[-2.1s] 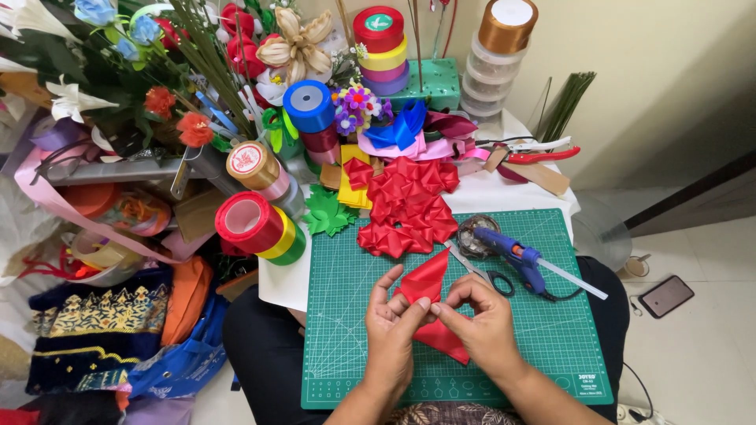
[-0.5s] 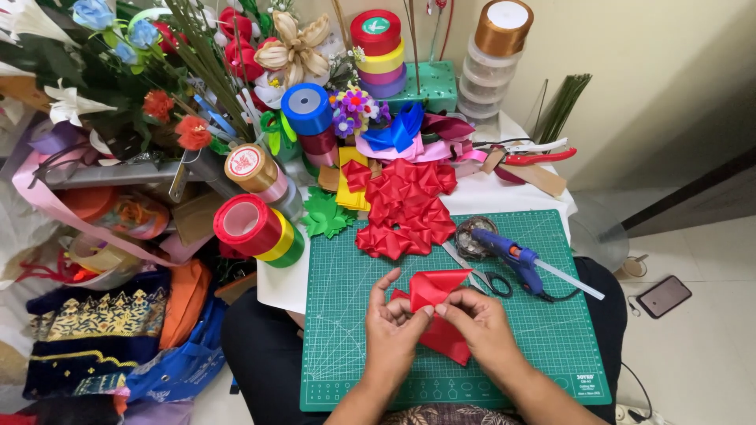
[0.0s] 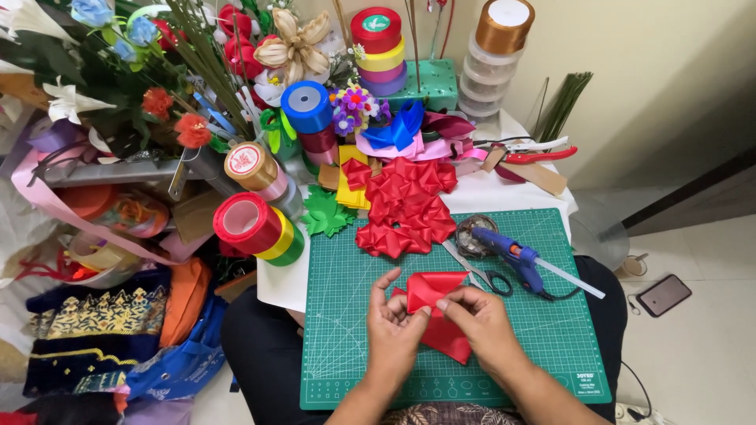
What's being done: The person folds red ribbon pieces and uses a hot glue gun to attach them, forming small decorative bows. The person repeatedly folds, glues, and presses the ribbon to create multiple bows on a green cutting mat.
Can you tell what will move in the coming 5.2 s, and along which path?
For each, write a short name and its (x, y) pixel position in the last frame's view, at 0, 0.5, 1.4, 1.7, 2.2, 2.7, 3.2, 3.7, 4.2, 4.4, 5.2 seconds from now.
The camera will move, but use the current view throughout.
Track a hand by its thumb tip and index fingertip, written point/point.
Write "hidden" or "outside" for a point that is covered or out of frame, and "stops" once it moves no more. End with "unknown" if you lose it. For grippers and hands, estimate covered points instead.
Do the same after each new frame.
folded red ribbon bow piece: (432, 289) (431, 311) (439, 331) (436, 333) (436, 332) (436, 329) (428, 327) (431, 327) (421, 311) (415, 309) (427, 306)
right hand: (438, 303)/(437, 305) (436, 319)/(442, 328) (448, 304)/(447, 297) (450, 314)/(444, 311) (453, 315)/(444, 309) (455, 318)/(442, 308) (450, 328)/(435, 313) (439, 315)/(439, 321) (436, 314)/(436, 319) (452, 301)/(434, 304) (446, 307)/(446, 293)

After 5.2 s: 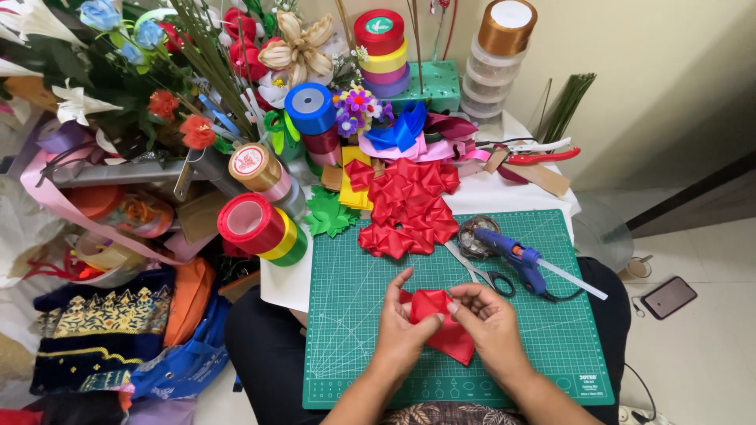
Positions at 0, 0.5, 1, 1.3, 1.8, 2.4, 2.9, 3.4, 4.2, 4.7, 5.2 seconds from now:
folded red ribbon bow piece: (430, 306) (443, 296) (442, 290) (439, 294) (447, 288) (439, 295) (433, 299) (419, 305) (400, 165) (403, 171) (403, 171)
red satin ribbon strip: hidden hidden hidden hidden hidden hidden hidden hidden (433, 321) (435, 323) (450, 333)
left hand: (440, 317)/(414, 270) (432, 303)/(407, 271) (433, 309)/(401, 270) (430, 310)/(403, 270) (432, 311)/(403, 269) (432, 309)/(400, 271) (434, 306)/(401, 269) (428, 306)/(400, 269) (403, 163)/(387, 138) (365, 168)/(372, 168) (385, 145)/(395, 146)
right hand: (449, 307)/(449, 293) (459, 302)/(474, 290) (459, 303)/(470, 284) (451, 308)/(461, 290) (459, 303)/(472, 283) (451, 308)/(467, 294) (442, 314)/(458, 296) (438, 325)/(449, 293) (453, 333)/(458, 307) (465, 319)/(461, 312) (436, 273)/(438, 245)

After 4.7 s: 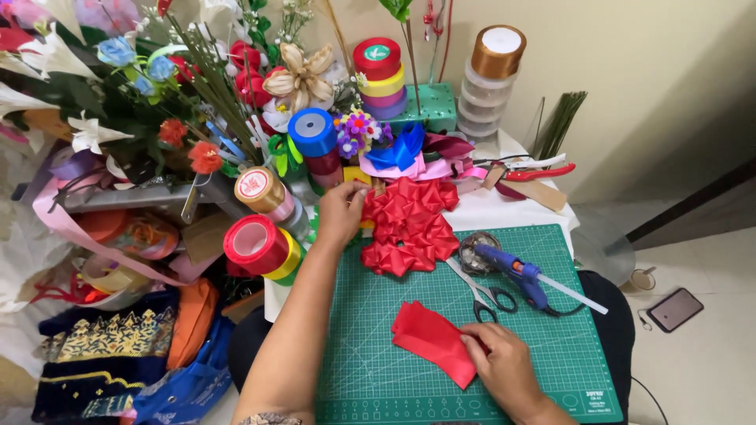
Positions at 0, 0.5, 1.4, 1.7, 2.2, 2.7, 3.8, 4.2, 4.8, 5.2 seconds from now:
red satin ribbon strip: (435, 342) (449, 353) stops
left hand: (363, 191)/(370, 190) (381, 170)/(390, 171) (303, 355)/(323, 373) (390, 274)/(402, 275) (452, 331)/(457, 328) (442, 323)/(441, 334) (441, 329)/(441, 336) (425, 317)/(428, 327) (442, 331)/(439, 329) (439, 329)/(437, 331)
right hand: (465, 338)/(461, 331) (434, 293)/(436, 266) (397, 187)/(420, 154) (428, 289)/(465, 259) (445, 345)/(489, 303) (437, 340)/(478, 301) (440, 339)/(477, 296) (437, 338)/(476, 299) (437, 332)/(472, 296) (433, 332)/(470, 297)

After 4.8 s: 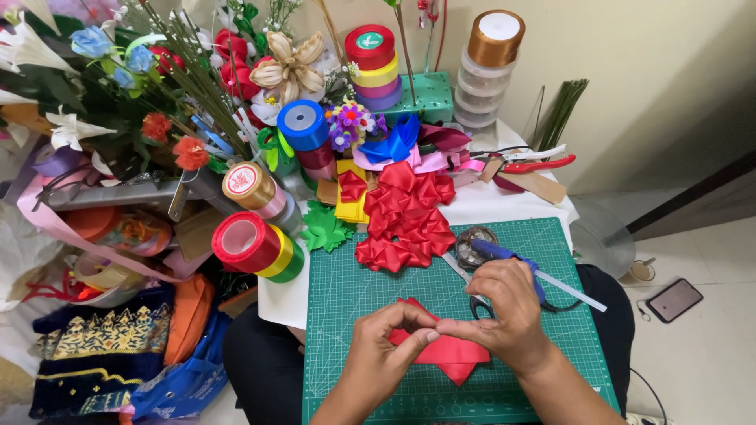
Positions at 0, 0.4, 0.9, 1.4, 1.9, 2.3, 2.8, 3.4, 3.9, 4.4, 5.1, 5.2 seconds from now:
red satin ribbon strip: (449, 351) (449, 351) (449, 351) (438, 336) (432, 333) (438, 347) (469, 340) (438, 346) (392, 346) (400, 332) stops
blue hot glue gun: (510, 260) (510, 260) (510, 260) (510, 260) (510, 260) (510, 260) (510, 260) (510, 260) (510, 260) (510, 263) (482, 322) (480, 321)
left hand: (438, 330)/(435, 328) (436, 328)/(434, 330) (422, 317)/(423, 326) (395, 332)/(399, 375) (424, 358)/(423, 341) (435, 355)/(428, 335) (386, 325)/(379, 312) (433, 344)/(429, 324) (398, 326)/(388, 304) (400, 308)/(397, 292) (402, 314)/(397, 298) (402, 315)/(397, 298)
right hand: (433, 331)/(469, 294) (429, 331)/(467, 295) (424, 329)/(455, 298) (462, 338)/(464, 313) (445, 341)/(446, 313) (440, 336)/(442, 338) (481, 345)/(508, 364) (462, 357)/(479, 359) (541, 313)/(543, 309) (503, 276)/(508, 269) (488, 337)/(492, 316) (488, 335)/(492, 317)

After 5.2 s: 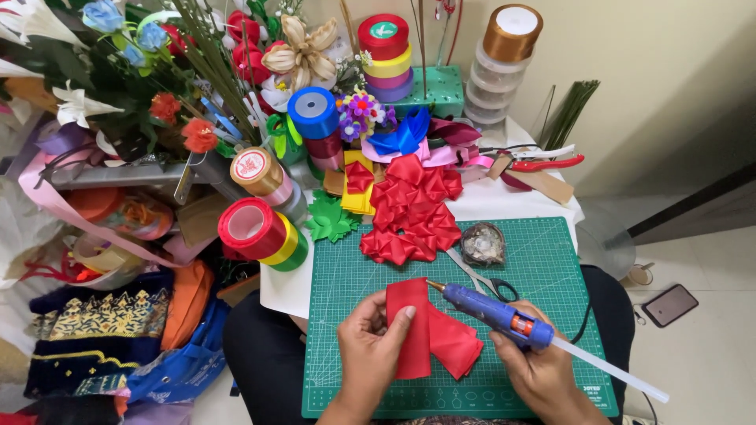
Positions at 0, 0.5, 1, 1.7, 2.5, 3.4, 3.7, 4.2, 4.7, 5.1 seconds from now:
red satin ribbon strip: (410, 328) (412, 327) (413, 328) (415, 328) (385, 273) (383, 270) (384, 270) (403, 299) (415, 330) (440, 360)
blue hot glue gun: (501, 316) (500, 315) (500, 314) (500, 314) (487, 343) (484, 341) (483, 338) (514, 253) stops
left hand: (410, 309)/(404, 292) (412, 310)/(408, 295) (413, 311)/(409, 294) (414, 310)/(411, 295) (378, 251)/(373, 238) (376, 249)/(369, 234) (377, 248)/(370, 234) (408, 278)/(394, 258) (431, 307)/(424, 262) (460, 349)/(463, 289)
right hand: (495, 332)/(499, 315) (495, 331)/(499, 317) (494, 332)/(499, 316) (495, 331)/(499, 314) (482, 356)/(480, 344) (481, 355)/(483, 344) (481, 351)/(485, 343) (509, 265)/(515, 261) (531, 303)/(552, 289) (484, 324)/(469, 302)

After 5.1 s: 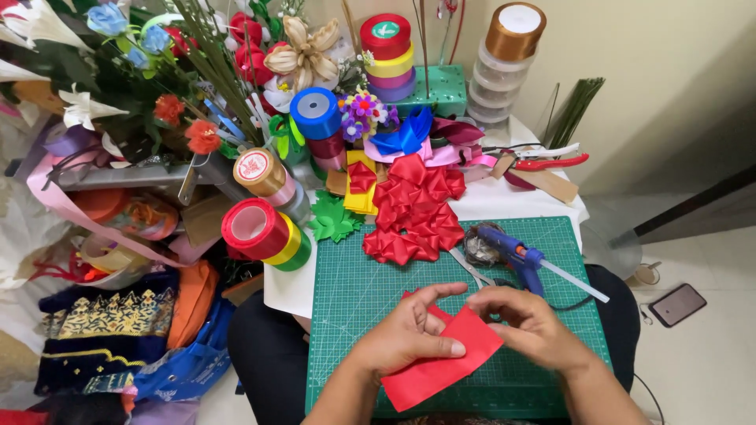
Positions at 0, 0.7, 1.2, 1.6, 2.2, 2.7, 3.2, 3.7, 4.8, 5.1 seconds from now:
red satin ribbon strip: (443, 360) (448, 285) (434, 291) (434, 291) (433, 292) (429, 295) (439, 298) (463, 328) (444, 327) (441, 328)
left hand: (462, 349)/(466, 289) (440, 319)/(454, 286) (443, 302)/(459, 298) (447, 305)/(467, 309) (449, 306)/(469, 307) (458, 310)/(456, 291) (462, 315)/(454, 310) (473, 347)/(474, 321) (442, 321)/(444, 280) (439, 319)/(441, 279)
right hand: (487, 324)/(471, 301) (484, 308)/(485, 298) (477, 323)/(477, 311) (472, 306)/(476, 308) (469, 304)/(476, 308) (465, 311)/(470, 291) (468, 308)/(470, 310) (469, 310)/(466, 275) (475, 323)/(460, 312) (474, 328)/(458, 314)

